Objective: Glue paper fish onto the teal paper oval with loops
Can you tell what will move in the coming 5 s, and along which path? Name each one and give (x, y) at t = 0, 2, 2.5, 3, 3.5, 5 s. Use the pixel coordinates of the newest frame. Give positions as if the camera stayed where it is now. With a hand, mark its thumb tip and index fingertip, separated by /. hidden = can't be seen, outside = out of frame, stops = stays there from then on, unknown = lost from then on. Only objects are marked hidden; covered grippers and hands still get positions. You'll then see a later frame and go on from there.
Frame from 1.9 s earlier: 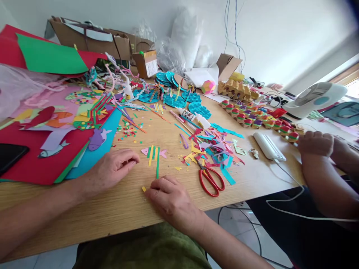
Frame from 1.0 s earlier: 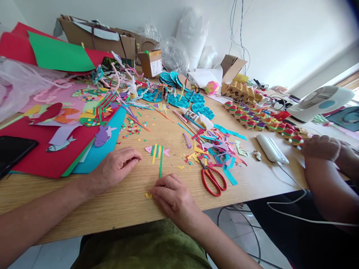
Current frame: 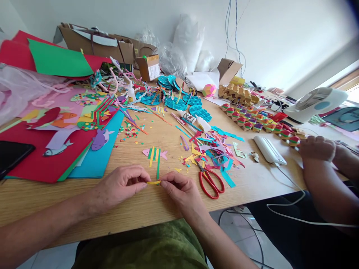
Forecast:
short yellow paper strip: (154, 182) (145, 207) (166, 171) (171, 157) (159, 149) (161, 153)
left hand: (145, 182)/(149, 186) (138, 204)/(140, 212) (160, 169)/(159, 172) (164, 154)/(166, 155) (146, 145)/(153, 149) (146, 147)/(156, 151)
right hand: (162, 182)/(159, 184) (151, 208)/(149, 213) (166, 177)/(168, 177) (176, 157)/(175, 159) (168, 154)/(166, 158) (163, 161)/(162, 162)

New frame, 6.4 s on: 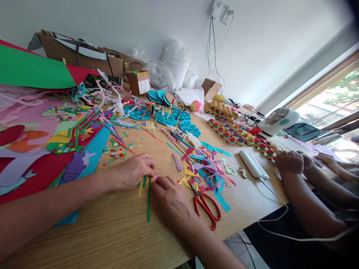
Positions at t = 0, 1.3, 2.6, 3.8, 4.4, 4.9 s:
left hand: (146, 173)/(153, 182) (146, 192)/(156, 192) (144, 193)/(154, 193) stops
right hand: (154, 191)/(150, 189) (158, 174)/(151, 177) stops

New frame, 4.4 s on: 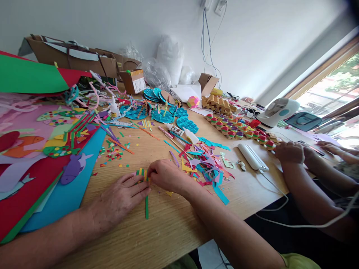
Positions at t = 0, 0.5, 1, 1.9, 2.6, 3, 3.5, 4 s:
left hand: (141, 194)/(151, 190) (141, 193)/(150, 191) (141, 192)/(150, 192) (118, 174)/(122, 176) (131, 175)/(129, 178) (141, 169)/(134, 169) (137, 175)/(133, 178) (148, 173)/(141, 174)
right hand: (154, 175)/(148, 177) (155, 174)/(149, 176) (157, 168)/(151, 170) (165, 172)/(162, 173) (172, 199)/(165, 202) (175, 199)/(170, 206) stops

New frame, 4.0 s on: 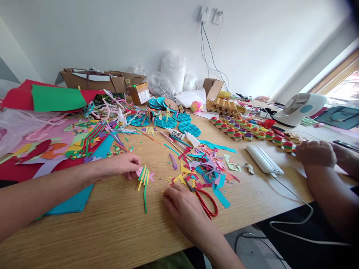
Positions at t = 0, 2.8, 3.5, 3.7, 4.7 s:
pink paper fish with green and yellow stripes: (145, 175) (98, 151) (156, 136) stops
short yellow paper strip: (148, 177) (106, 149) (159, 138) stops
left hand: (144, 172)/(138, 173) (84, 146)/(78, 144) (152, 132)/(149, 131) (154, 132)/(150, 132) (155, 135)/(152, 136)
right hand: (167, 199)/(165, 206) (138, 129)/(134, 131) (167, 137)/(162, 132) (164, 137)/(164, 133) (163, 137)/(163, 131)

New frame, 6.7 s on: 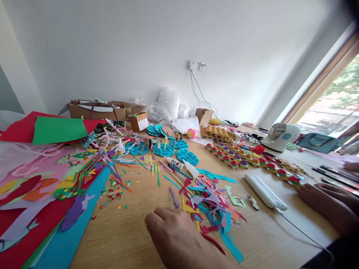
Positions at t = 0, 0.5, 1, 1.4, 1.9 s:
red-handled scissors: (209, 241) (209, 241) (209, 241) (205, 255) (209, 250)
right hand: (157, 229)/(152, 235) (164, 223)/(162, 232) (191, 240)/(189, 246) (204, 251)/(204, 255) (213, 253)/(214, 258)

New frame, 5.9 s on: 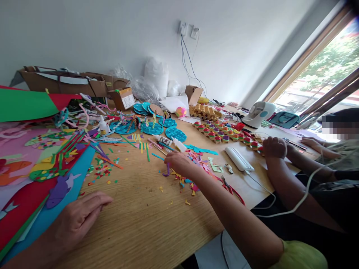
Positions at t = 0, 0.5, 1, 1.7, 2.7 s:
purple paper strip: (167, 170) (167, 172) (161, 165) (162, 163) (192, 154)
right hand: (171, 164)/(166, 165) (174, 165)/(171, 166) (175, 159)/(171, 161) (172, 161)/(167, 163) (195, 155)/(190, 153)

